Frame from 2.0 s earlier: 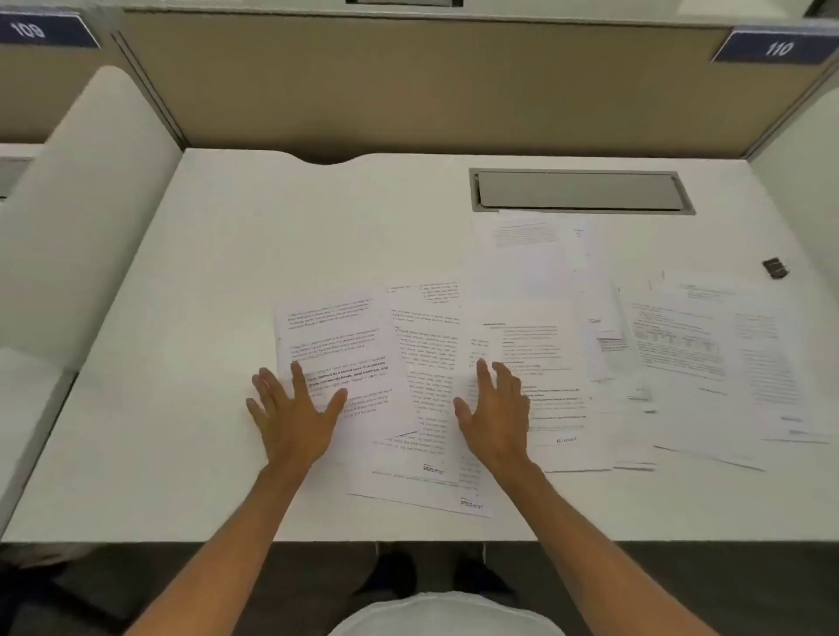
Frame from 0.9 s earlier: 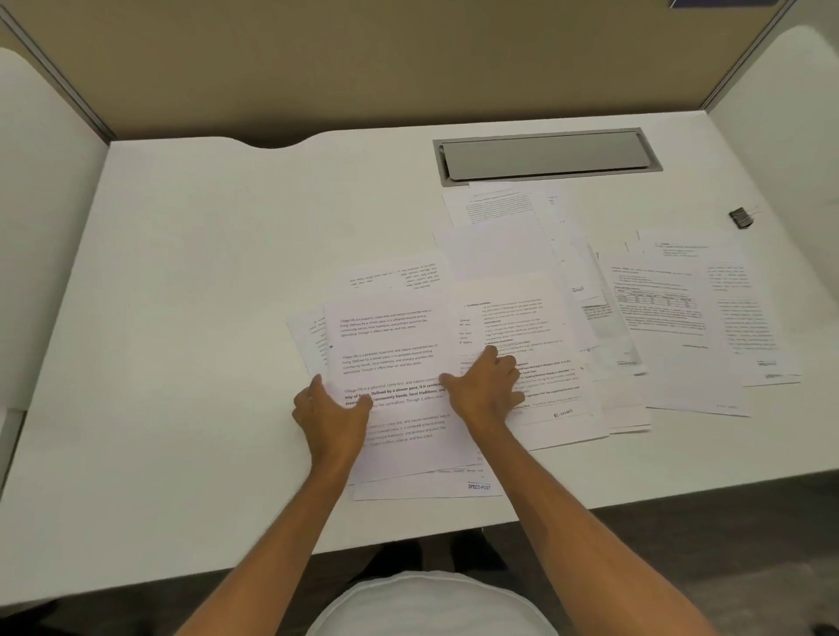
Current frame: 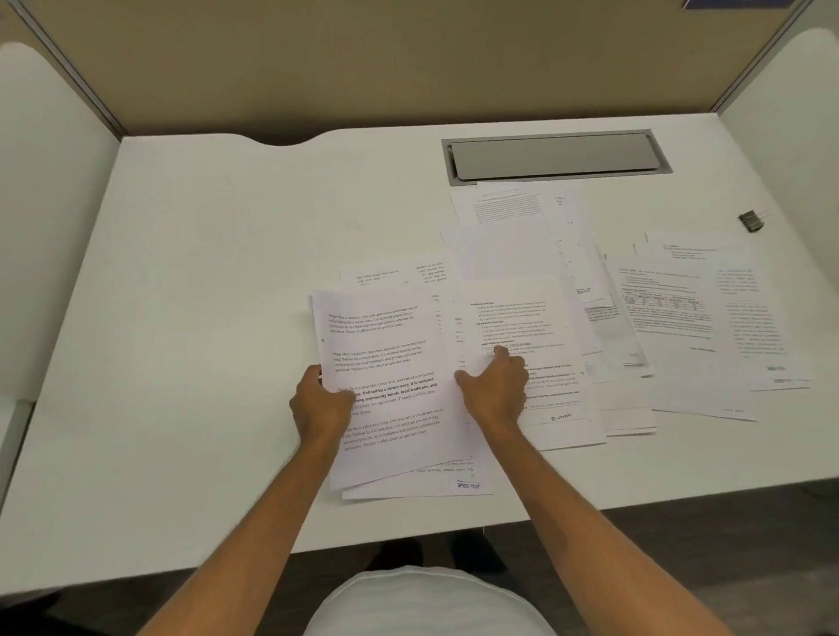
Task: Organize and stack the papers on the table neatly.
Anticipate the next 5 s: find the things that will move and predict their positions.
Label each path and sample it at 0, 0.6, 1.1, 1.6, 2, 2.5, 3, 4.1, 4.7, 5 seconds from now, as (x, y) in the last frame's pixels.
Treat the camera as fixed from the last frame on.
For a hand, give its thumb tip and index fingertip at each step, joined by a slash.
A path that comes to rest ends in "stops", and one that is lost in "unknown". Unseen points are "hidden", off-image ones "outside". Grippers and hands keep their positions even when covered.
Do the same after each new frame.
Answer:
stack of printed white papers: (396, 380) (405, 379) (398, 324) (392, 287) (396, 259) (398, 282) (403, 278) (529, 368) (541, 332) (547, 305)
left hand: (349, 396)/(338, 374) (365, 391)/(344, 362) (361, 359)/(343, 341) (358, 334)/(356, 318) (355, 306)/(342, 275) (344, 298)/(350, 287) (355, 297)/(357, 284) (471, 370)/(476, 360) (482, 343)/(460, 326) (486, 316)/(489, 305)
right hand: (459, 371)/(498, 351) (447, 372)/(462, 348) (461, 352)/(461, 324) (464, 323)/(459, 298) (457, 299)/(452, 282) (446, 308)/(447, 287) (456, 304)/(457, 284) (578, 366)/(585, 354) (593, 337)/(598, 317) (591, 308)/(598, 301)

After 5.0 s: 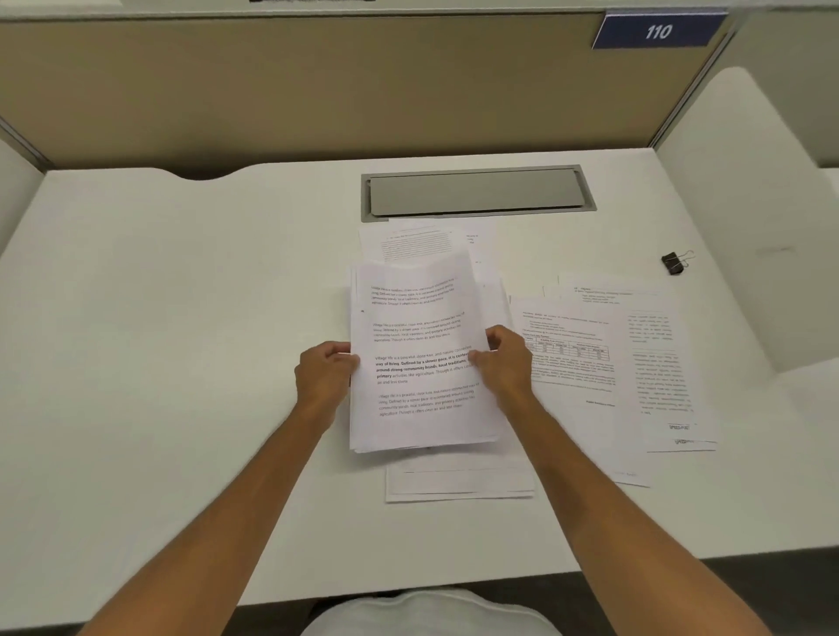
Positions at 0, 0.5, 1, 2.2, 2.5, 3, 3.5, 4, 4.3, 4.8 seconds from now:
stack of printed white papers: (421, 354) (416, 352) (424, 322) (440, 299) (441, 288) (442, 237) (446, 246) (448, 248) (458, 291) (464, 357)
left hand: (353, 364)/(358, 352) (356, 361)/(356, 352) (366, 331)/(365, 323) (383, 309)/(385, 293) (384, 306)/(385, 291) (381, 269)/(380, 245) (379, 263)/(382, 255) (375, 268)/(380, 268) (385, 286)/(389, 283) (409, 330)/(409, 331)
right hand: (471, 358)/(477, 351) (466, 349)/(487, 337) (466, 329)/(480, 318) (490, 292)/(493, 283) (489, 286)/(488, 273) (505, 270)/(506, 251) (512, 267)/(512, 252) (509, 273)/(510, 255) (523, 289)/(521, 282) (509, 339)/(518, 327)

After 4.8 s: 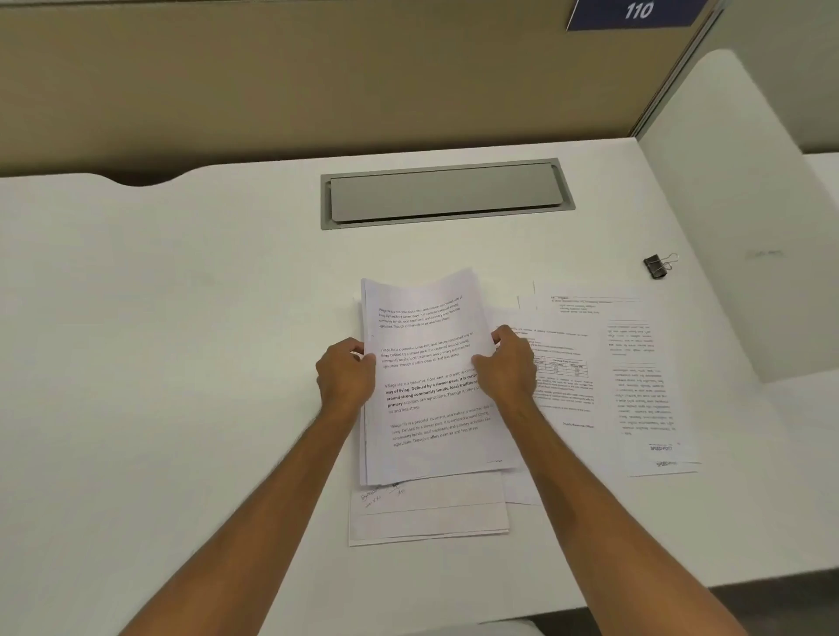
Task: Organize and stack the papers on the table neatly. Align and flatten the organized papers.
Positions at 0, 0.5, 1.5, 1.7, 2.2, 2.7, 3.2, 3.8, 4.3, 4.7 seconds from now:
stack of printed white papers: (430, 380) (428, 377) (418, 422) (412, 426) (405, 428) (398, 354) (373, 304) (375, 293) (374, 300) (369, 309)
left hand: (369, 354)/(370, 355) (370, 354)/(372, 353) (367, 410)/(343, 391) (356, 409)/(332, 400) (362, 413)/(342, 420) (330, 369)/(324, 352) (296, 333)/(286, 291) (294, 332)/(302, 314) (303, 334)/(295, 321) (294, 325)/(290, 303)
right hand: (479, 359)/(489, 343) (488, 351)/(488, 342) (467, 405)/(488, 379) (464, 408)/(475, 395) (459, 413)/(463, 392) (469, 359)/(474, 351) (454, 314)/(454, 283) (441, 327)/(442, 298) (435, 335)/(448, 309) (418, 251)/(489, 171)

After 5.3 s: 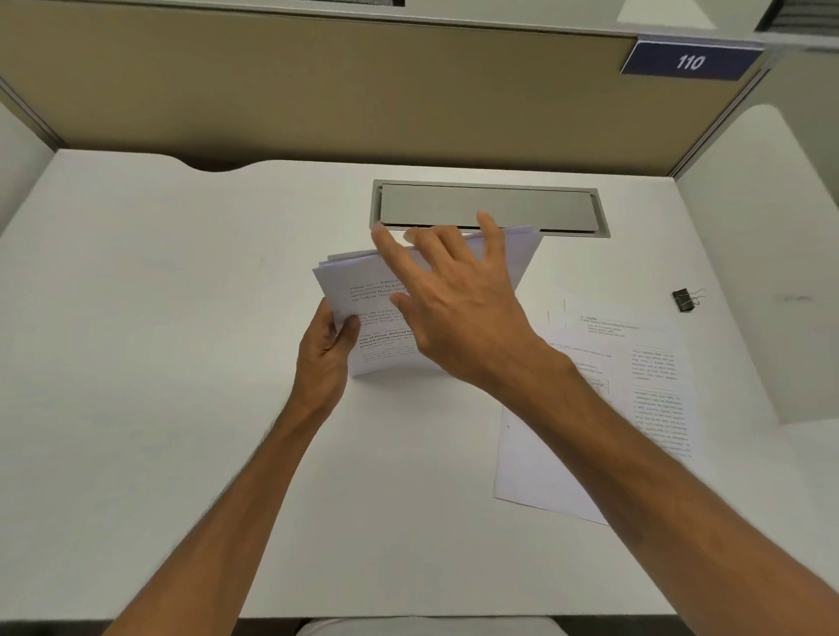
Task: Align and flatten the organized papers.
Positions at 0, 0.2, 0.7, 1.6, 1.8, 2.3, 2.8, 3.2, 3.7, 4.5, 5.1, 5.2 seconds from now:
stack of printed white papers: (409, 304) (410, 309) (430, 310) (431, 330) (440, 334) (530, 405) (575, 426) (581, 427) (639, 395) (629, 405) (611, 364) (605, 353)
left hand: (354, 314)/(355, 285) (352, 313)/(357, 291) (355, 307)/(365, 284) (350, 360)/(357, 349) (359, 357)/(368, 344) (462, 380)/(455, 371) (516, 400)/(515, 398) (521, 401)/(520, 404) (575, 378)/(559, 361) (577, 387)/(579, 384) (551, 365)/(564, 345) (540, 356)/(556, 335)
right hand: (390, 305)/(382, 224) (413, 274)/(432, 175) (508, 327)/(512, 296) (512, 356)/(498, 338) (525, 356)/(516, 351) (605, 415)/(605, 410) (637, 430)/(643, 419) (643, 427)/(636, 413) (693, 397)/(694, 383) (687, 396)/(695, 394) (678, 377)/(683, 355) (673, 368)/(668, 345)

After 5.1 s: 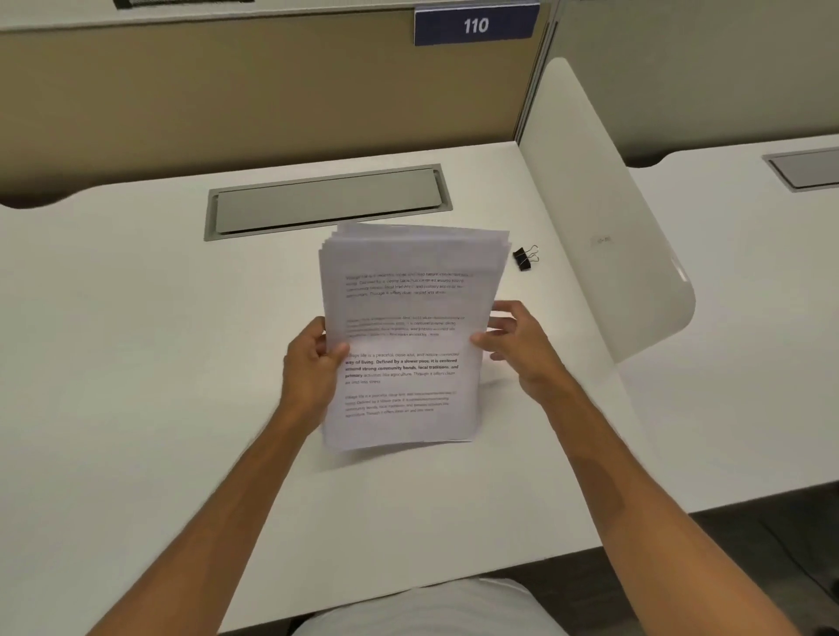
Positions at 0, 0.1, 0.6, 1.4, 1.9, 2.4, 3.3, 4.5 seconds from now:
stack of printed white papers: (408, 336) (389, 327) (276, 302) (219, 315) (227, 317) (228, 306) (231, 317) (257, 315)
left hand: (345, 348)/(351, 326) (322, 342)/(329, 318) (198, 348)/(203, 338) (88, 260)/(128, 283) (93, 273)/(113, 277) (118, 283)/(121, 284) (102, 263)/(123, 281) (152, 291)/(62, 224)
right hand: (474, 336)/(484, 313) (459, 329)/(458, 307) (357, 314)/(348, 295) (289, 221)/(309, 266) (269, 240)/(296, 256) (277, 236)/(301, 259) (287, 228)/(304, 261) (317, 272)/(308, 266)

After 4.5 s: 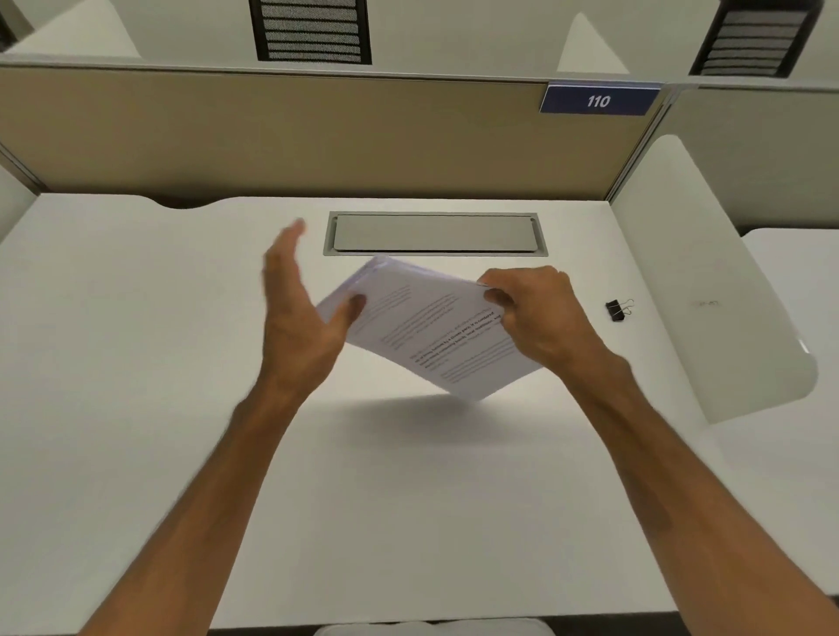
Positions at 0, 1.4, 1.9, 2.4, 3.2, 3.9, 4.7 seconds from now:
stack of printed white papers: (435, 328) (412, 361) (413, 359) (413, 363) (405, 348) (403, 359) (403, 356)
left hand: (359, 295)/(311, 232) (343, 361)/(316, 346) (311, 331)/(312, 351) (319, 342)/(320, 338) (302, 353)/(304, 345) (296, 378)/(307, 368) (297, 374)/(306, 368)
right hand: (489, 298)/(477, 293) (492, 353)/(498, 335) (508, 323)/(503, 325) (503, 321)/(496, 337) (489, 337)/(497, 329) (499, 356)/(494, 336) (505, 352)/(495, 342)

